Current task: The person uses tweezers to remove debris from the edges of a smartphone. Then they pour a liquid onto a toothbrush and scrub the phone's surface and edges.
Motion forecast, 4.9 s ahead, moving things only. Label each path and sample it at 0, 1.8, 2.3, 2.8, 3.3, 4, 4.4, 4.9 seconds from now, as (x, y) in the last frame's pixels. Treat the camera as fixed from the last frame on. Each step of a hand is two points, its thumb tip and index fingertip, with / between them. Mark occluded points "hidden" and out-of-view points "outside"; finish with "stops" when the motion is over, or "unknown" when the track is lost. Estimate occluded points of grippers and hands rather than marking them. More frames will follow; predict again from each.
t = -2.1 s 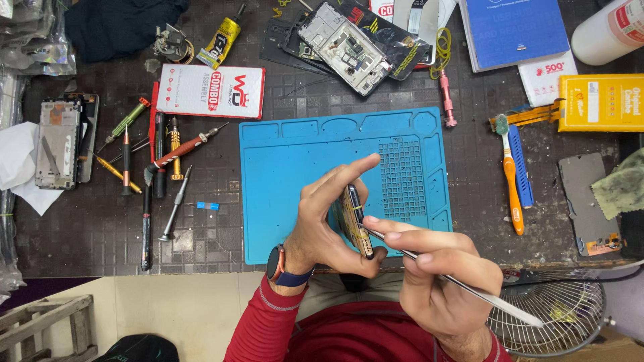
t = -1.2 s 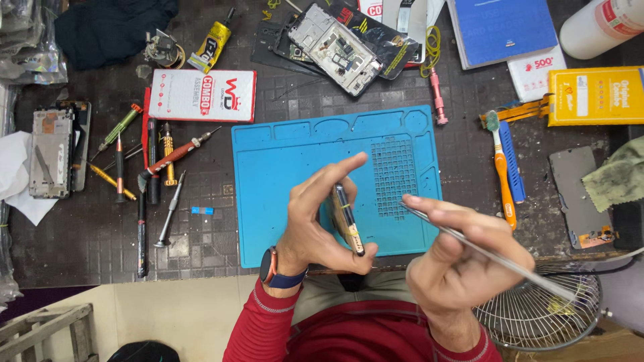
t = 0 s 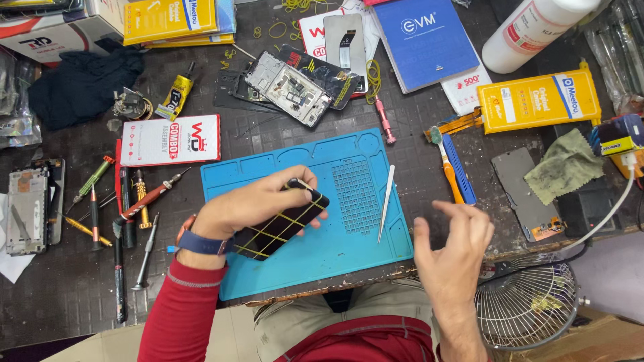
smartphone wrapped in yellow rubber bands: (280, 221) hidden hidden hidden hidden (313, 333) (320, 324) (303, 242)
metal tweezers: (385, 203) (391, 206) (391, 203) (389, 206) (392, 206) (389, 207) (392, 208) (405, 198)
right hand: (418, 223)/(438, 206) (370, 231)/(385, 216) (368, 227)/(385, 213) (366, 229)/(382, 212) (368, 229)/(385, 214) (371, 231)/(382, 214) (371, 231)/(385, 214) (403, 215)/(416, 199)

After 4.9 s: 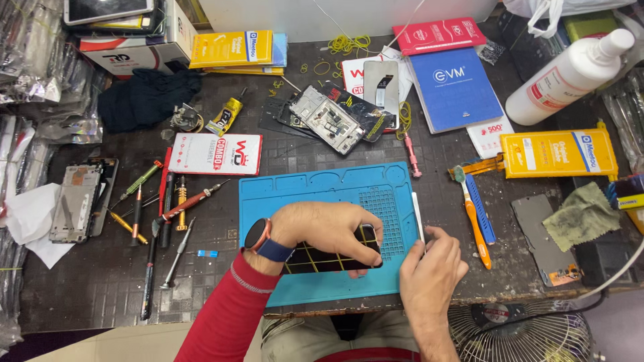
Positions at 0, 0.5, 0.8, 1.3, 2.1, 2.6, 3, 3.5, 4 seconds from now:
smartphone wrapped in yellow rubber bands: (327, 253) (328, 233) (332, 235) (332, 235) (328, 231) stops
metal tweezers: (420, 226) (439, 209) (432, 204) stops
white plastic bottle with red label: (562, 82) (562, 82) (562, 82) (546, 85) (448, 245) (401, 261) (371, 252) (356, 263) (374, 292)
white bottle cap: (618, 41) (618, 41) (618, 41) (608, 39) (503, 222) (487, 214) (449, 231) (443, 231) (443, 231)
orange and white toothbrush: (473, 216) (473, 216) (473, 216) (473, 216) (473, 216) (473, 216) (473, 216) (465, 210) (398, 238)
left hand: (379, 265)/(372, 258) (378, 236)/(367, 210) (376, 253)/(371, 206) (379, 247)/(372, 197) (437, 286)/(416, 207) (408, 291)/(387, 228) (393, 280)/(359, 222) (381, 300)/(370, 243) (370, 329)/(394, 240)
right hand: (417, 245)/(429, 232) (427, 227)/(442, 216) (445, 210)/(462, 202) (552, 68)/(629, 25) (458, 238)/(511, 194) (471, 212)/(491, 200) (434, 233)/(460, 223) (470, 233)/(488, 229) (419, 265)/(423, 256)

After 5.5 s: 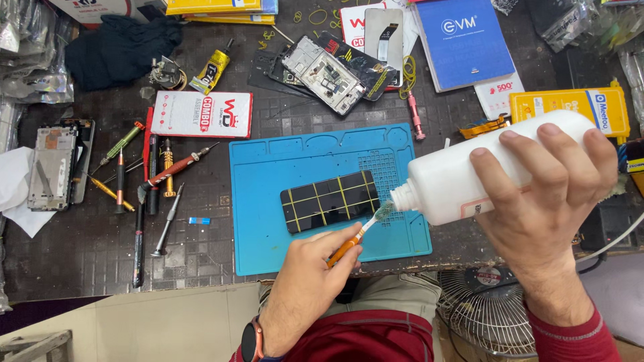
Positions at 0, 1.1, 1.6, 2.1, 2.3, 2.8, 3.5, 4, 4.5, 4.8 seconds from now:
white plastic bottle with red label: (498, 169) (486, 158) (486, 158) (485, 155) (484, 156) (527, 138) (547, 78) (548, 55) stops
white bottle cap: (450, 200) (450, 200) (450, 200) (450, 200) (450, 200) (450, 200) (450, 200) (450, 200) (450, 200) (472, 197)
orange and white toothbrush: (352, 241) (349, 242) (350, 241) (350, 239) (350, 239) (352, 236) (380, 258) (381, 255) (374, 242) (372, 245)
left hand: (358, 251)/(360, 224) (361, 245)/(359, 222) (362, 245)/(362, 221) (362, 244)/(362, 220) (362, 243)/(362, 220) (361, 245)/(360, 221) (387, 267)/(388, 250) (387, 265)/(387, 248) (381, 249)/(380, 230) (380, 251)/(379, 233)
right hand: (477, 175)/(474, 158) (476, 170)/(453, 165) (479, 173)/(457, 164) (479, 174)/(459, 161) (479, 175)/(459, 162) (480, 169)/(543, 123) (508, 112)/(569, 79) (532, 55)/(608, 31) (453, 197)/(465, 167) (464, 200)/(466, 180)

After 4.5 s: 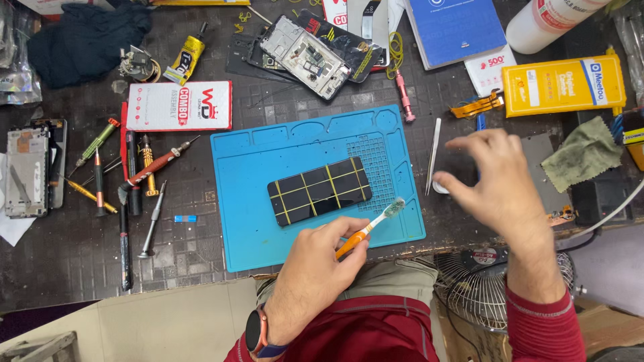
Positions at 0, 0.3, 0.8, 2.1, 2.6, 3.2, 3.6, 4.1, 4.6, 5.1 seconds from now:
smartphone wrapped in yellow rubber bands: (320, 191) (320, 191) (320, 191) (320, 191) (320, 191) (320, 191) (320, 191) (323, 189) (339, 208) (341, 225)
white bottle cap: (441, 184) (465, 181) hidden hidden hidden hidden hidden hidden hidden hidden
orange and white toothbrush: (356, 238) (354, 239) (354, 244) (307, 205) (304, 208) (346, 218) (402, 240) (433, 232) (430, 246) (395, 258)
left hand: (367, 241)/(366, 220) (366, 243)/(366, 224) (365, 247)/(365, 228) (317, 207)/(311, 190) (315, 208)/(309, 190) (357, 219)/(352, 199) (414, 243)/(405, 225) (353, 217)/(337, 158) (337, 239)/(342, 174) (339, 241)/(360, 194)
right hand: (443, 180)/(456, 148) (455, 183)/(456, 162) outside (366, 223)/(360, 193) (377, 217)/(358, 198) (384, 246)/(385, 229) (384, 275)/(388, 242) (423, 252)/(427, 226) (427, 253)/(433, 240) (389, 259)/(399, 250)

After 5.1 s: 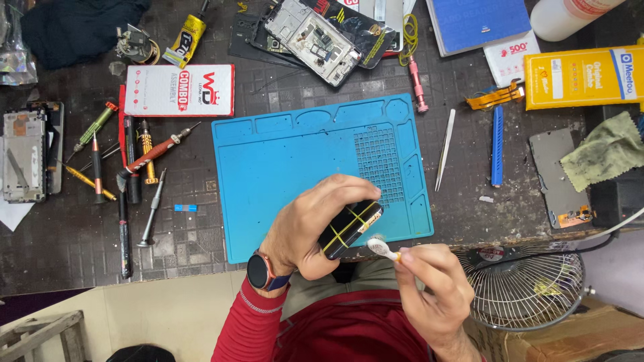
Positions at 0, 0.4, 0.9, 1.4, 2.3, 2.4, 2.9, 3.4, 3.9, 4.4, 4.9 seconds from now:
orange and white toothbrush: (404, 259) (386, 264) (387, 266) (399, 255) (416, 266) (407, 262) (394, 269) (400, 265) (429, 275) (385, 277) (384, 272)
left hand: (346, 243)/(371, 194) (346, 243)/(369, 196) (349, 243)/(369, 201) (345, 242)/(368, 199) (348, 245)/(363, 193) (346, 245)/(363, 193) (346, 244)/(362, 192) (350, 243)/(360, 195) stops
right hand: (397, 258)/(409, 253) (381, 266)/(388, 258) (386, 269)/(392, 260) (396, 257)/(404, 249) (411, 272)/(423, 250) (406, 272)/(413, 248) (400, 286)/(394, 258) (403, 279)/(400, 255) (422, 279)/(435, 258) (385, 286)/(385, 267) (384, 279)/(383, 259)

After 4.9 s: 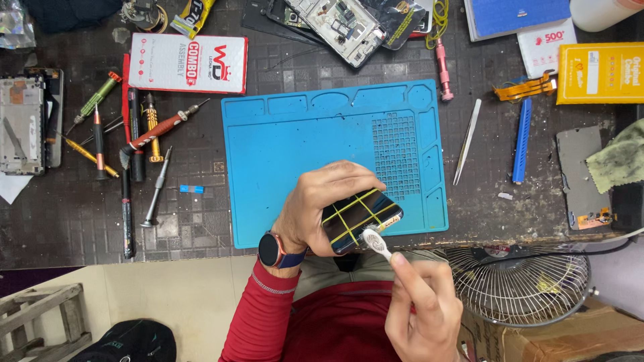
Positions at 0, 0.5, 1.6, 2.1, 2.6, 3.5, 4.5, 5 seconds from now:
orange and white toothbrush: (399, 267) (428, 297) (428, 268) (405, 269) (425, 251) (411, 257) (437, 278) (433, 277)
right hand: (397, 273)/(400, 256) (425, 296)/(440, 276) (425, 282)/(433, 257) (407, 279)/(403, 254) (429, 268)/(429, 242) (414, 270)/(414, 247) (427, 279)/(445, 270) (424, 278)/(432, 267)

